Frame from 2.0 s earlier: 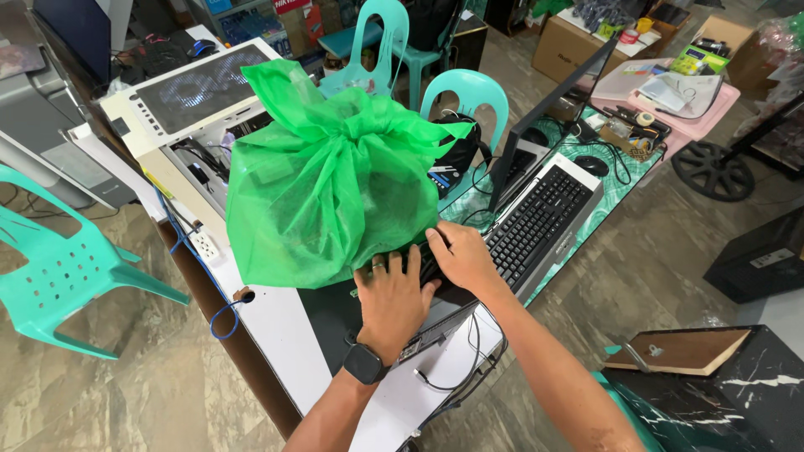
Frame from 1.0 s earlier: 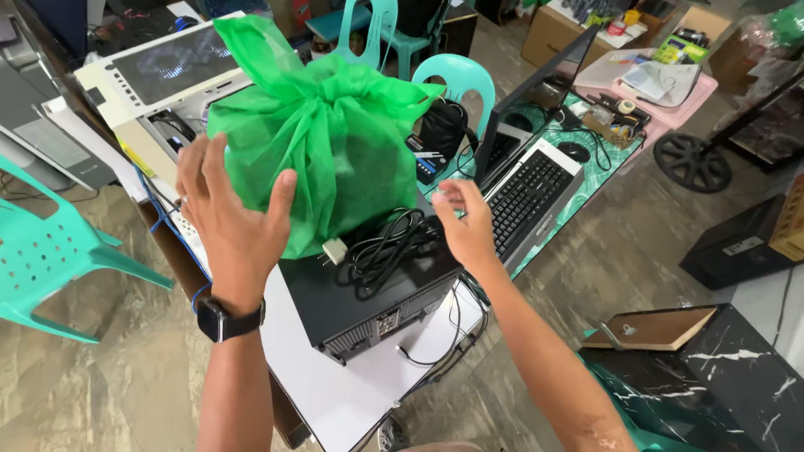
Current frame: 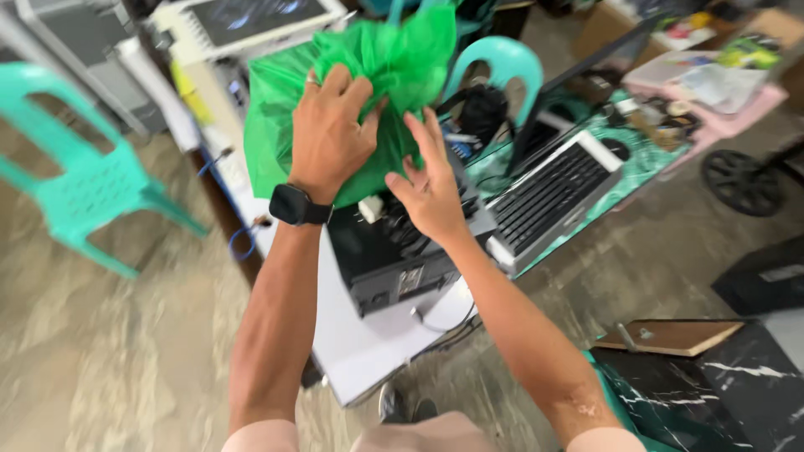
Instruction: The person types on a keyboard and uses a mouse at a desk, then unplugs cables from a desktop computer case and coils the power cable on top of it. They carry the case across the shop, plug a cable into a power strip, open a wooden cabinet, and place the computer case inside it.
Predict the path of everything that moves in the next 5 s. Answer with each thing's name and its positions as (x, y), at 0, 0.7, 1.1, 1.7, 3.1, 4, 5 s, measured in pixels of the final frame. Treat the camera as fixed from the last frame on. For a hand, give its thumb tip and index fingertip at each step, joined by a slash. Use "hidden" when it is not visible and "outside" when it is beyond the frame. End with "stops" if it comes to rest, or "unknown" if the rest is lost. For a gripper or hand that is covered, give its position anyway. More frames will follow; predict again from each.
green tied cloth bag: (345, 116) (200, 221) (263, 212) (270, 217) (251, 221) stops
black computer case: (400, 245) (400, 245) (400, 245) (400, 245) (377, 191) (390, 199) (419, 180)
left hand: (380, 100)/(362, 98) (210, 204)/(190, 210) (257, 203)/(246, 203) (279, 230)/(271, 224) (316, 148)/(307, 129) (312, 153)/(304, 137) (323, 133)/(312, 116)
right hand: (391, 177)/(406, 115) (233, 265)/(238, 225) (255, 252)/(275, 221) (269, 260)/(289, 238) (484, 229)/(496, 224) (498, 216)/(497, 207) (554, 188)/(540, 180)

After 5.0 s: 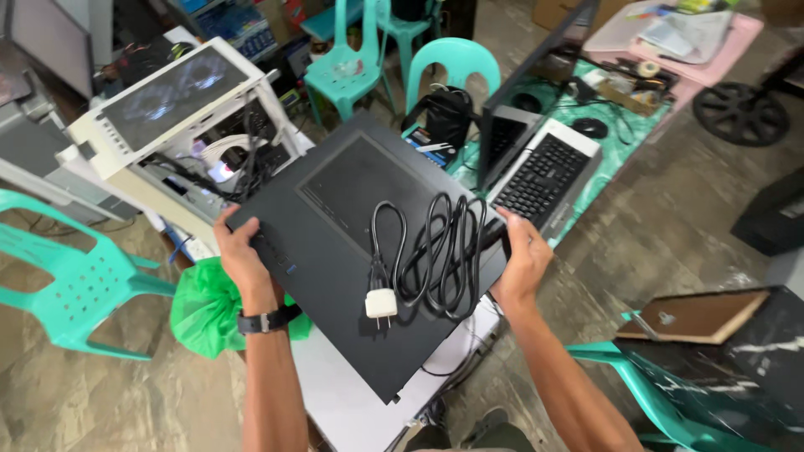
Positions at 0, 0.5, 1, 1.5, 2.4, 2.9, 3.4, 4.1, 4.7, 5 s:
black computer case: (367, 249) (632, 222) outside outside outside outside outside outside (561, 0) (536, 41)
left hand: (252, 224)/(237, 207) (442, 153)/(419, 131) (724, 78)/(706, 55) outside outside outside outside outside (560, 37)/(556, 40) (544, 76)/(540, 77)
right hand: (516, 222)/(500, 214) outside outside outside outside outside outside outside outside (519, 20)/(517, 28)

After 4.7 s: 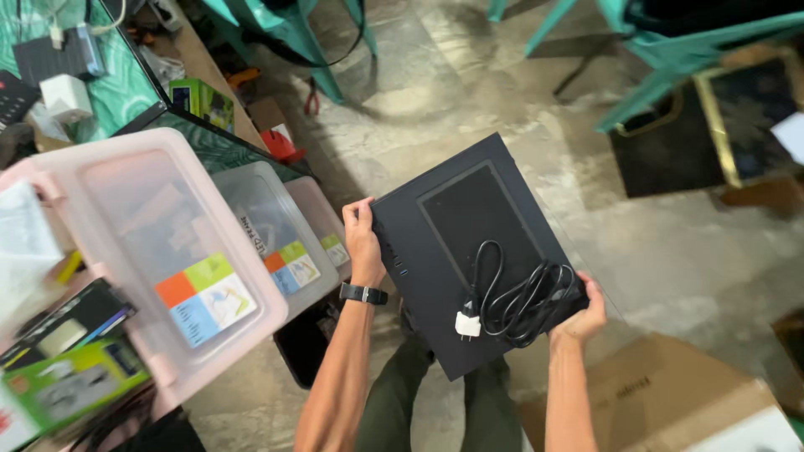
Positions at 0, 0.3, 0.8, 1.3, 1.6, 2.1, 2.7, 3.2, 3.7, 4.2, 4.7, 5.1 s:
black computer case: (475, 251) (437, 199) (404, 180) (393, 175) (388, 179) (378, 180) stops
black power cable with white plug: (518, 296) (518, 296) (518, 296) (518, 296) (518, 296) (518, 296) (419, 205) (358, 170) (349, 179) (349, 179) hidden hidden
left hand: (361, 201)/(370, 199) (348, 185)/(355, 183) (336, 172)/(336, 172) (332, 171)/(329, 172) (329, 176)/(326, 176) (378, 192)/(359, 181) (434, 225)/(395, 194) (382, 202)/(363, 167) (368, 277)/(337, 247) outside outside outside
right hand: (593, 284)/(582, 271) (547, 216)/(532, 209) (504, 197)/(489, 193) (493, 196)/(477, 193) (488, 202)/(472, 200) (467, 205)/(461, 200) (448, 212)/(453, 206) (402, 201)/(406, 179) (360, 266)/(355, 256) outside outside outside

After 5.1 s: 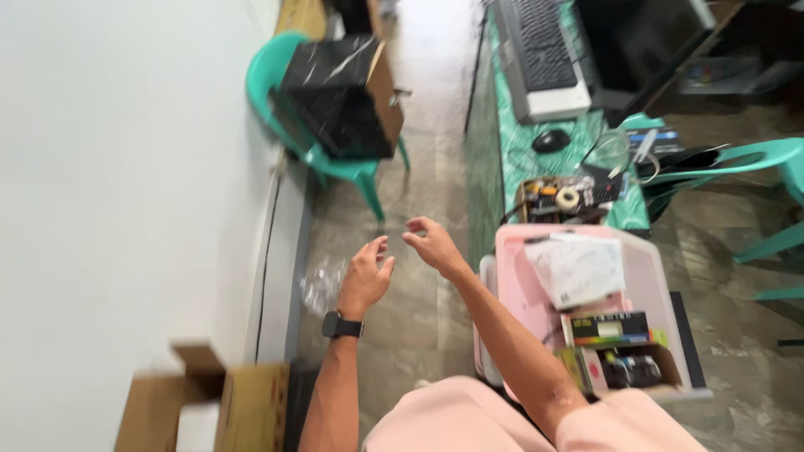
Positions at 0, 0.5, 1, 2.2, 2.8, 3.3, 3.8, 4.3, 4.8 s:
left hand: (390, 258)/(384, 236) (410, 135)/(412, 119) (468, 50)/(475, 41) outside outside outside outside outside (443, 44)/(449, 57)
right hand: (403, 233)/(407, 223) (439, 139)/(446, 131) (489, 58)/(495, 53) outside outside outside outside (536, 7)/(553, 14) (447, 106)/(448, 118)

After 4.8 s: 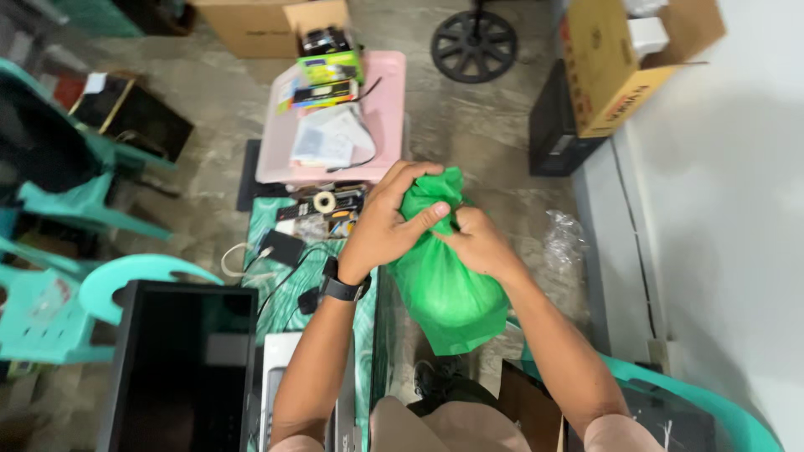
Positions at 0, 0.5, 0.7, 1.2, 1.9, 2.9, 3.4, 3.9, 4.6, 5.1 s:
green tied cloth bag: (445, 274) (480, 206) (493, 162) (476, 45) outside (267, 18) (236, 79) (249, 132) (242, 111) (248, 75)
left hand: (445, 210)/(438, 170) (478, 195)/(468, 149) (491, 151)/(478, 113) (483, 45)/(479, 30) outside outside/(258, 6) (221, 47)/(214, 64) (227, 108)/(226, 123) (210, 98)/(224, 124) outside/(237, 2)
right hand: (435, 227)/(432, 223) (486, 168)/(480, 165) (490, 129)/(492, 131) (480, 35)/(479, 33) outside (260, 6)/(256, 19) (225, 69)/(218, 83) (233, 120)/(234, 133) (217, 108)/(214, 123) (216, 27)/(208, 37)

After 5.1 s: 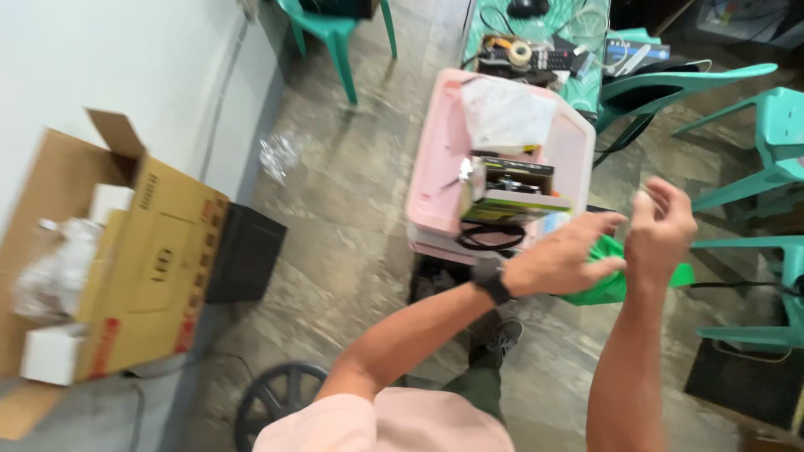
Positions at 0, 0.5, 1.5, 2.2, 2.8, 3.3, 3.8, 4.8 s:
left hand: (614, 263)/(616, 217) (352, 181)/(350, 154) outside outside outside outside outside outside
right hand: (643, 196)/(653, 178) (385, 115)/(400, 99) outside outside outside outside outside outside

